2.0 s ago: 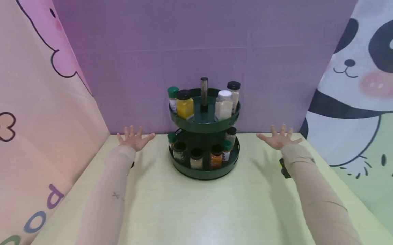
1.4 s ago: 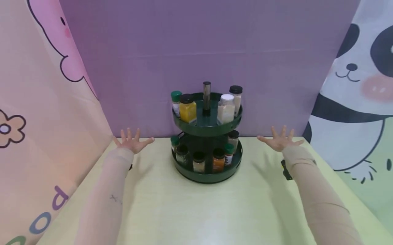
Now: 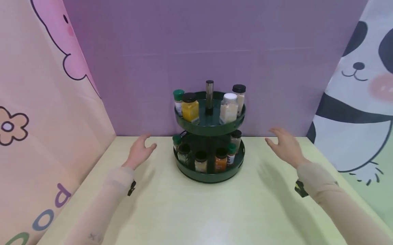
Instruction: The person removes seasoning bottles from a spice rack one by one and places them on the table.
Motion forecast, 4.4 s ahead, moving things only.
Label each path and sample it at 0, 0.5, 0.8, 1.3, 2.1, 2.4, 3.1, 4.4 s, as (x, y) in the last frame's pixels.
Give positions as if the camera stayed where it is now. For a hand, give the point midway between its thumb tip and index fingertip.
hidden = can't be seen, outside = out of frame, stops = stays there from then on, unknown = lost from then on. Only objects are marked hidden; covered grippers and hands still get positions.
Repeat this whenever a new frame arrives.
left hand: (155, 138) (168, 149) (172, 149) (175, 152) stops
right hand: (269, 135) (269, 151) (269, 154) (270, 158) (264, 157) (257, 153) (240, 136) (235, 138)

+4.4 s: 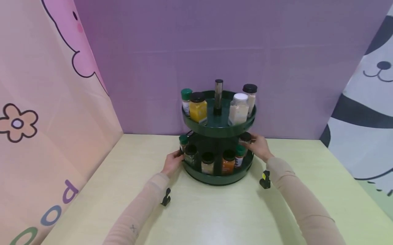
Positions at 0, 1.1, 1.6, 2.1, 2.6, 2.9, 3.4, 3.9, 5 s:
black-capped jar of gray seasoning: (244, 142) (244, 142) (246, 141) (248, 140) (249, 138) (252, 137) (258, 137) (265, 139) (275, 145)
right hand: (244, 140) (244, 141) (245, 140) (246, 137) (250, 135) (253, 134) (259, 133) (265, 135) (275, 140)

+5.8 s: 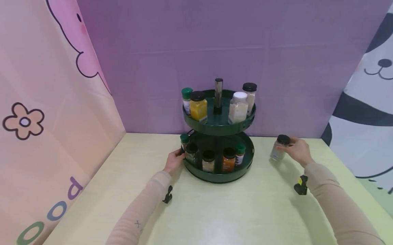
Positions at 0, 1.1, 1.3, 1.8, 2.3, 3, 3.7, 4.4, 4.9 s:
right hand: (281, 143) (284, 148) (285, 148) (285, 148) (286, 146) (275, 134) (250, 143) (240, 152) (238, 154)

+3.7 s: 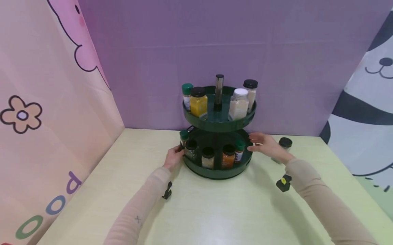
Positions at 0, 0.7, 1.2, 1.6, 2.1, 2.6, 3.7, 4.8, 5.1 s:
small green-capped bottle of red-brown spice: (239, 152) (239, 151) (239, 151) (239, 151) (240, 149) (243, 145) (262, 145) (286, 155) (292, 158)
right hand: (249, 141) (239, 149) (237, 152) (237, 151) (238, 149) (241, 144) (260, 143) (283, 154) (288, 155)

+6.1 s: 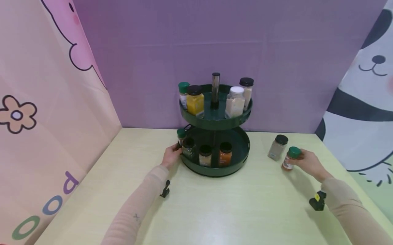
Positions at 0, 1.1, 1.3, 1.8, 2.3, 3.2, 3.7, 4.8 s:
right hand: (288, 157) (288, 158) (289, 158) (291, 153) (293, 145) (274, 137) (257, 140) (234, 147)

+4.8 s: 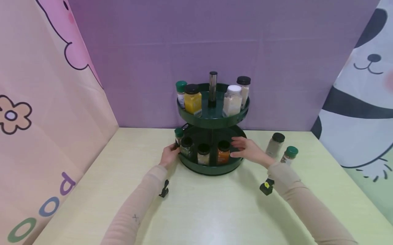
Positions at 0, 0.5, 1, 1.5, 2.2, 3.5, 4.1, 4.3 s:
right hand: (232, 145) (225, 149) (222, 150) (221, 150) (221, 151) (222, 149) (225, 145) (227, 144)

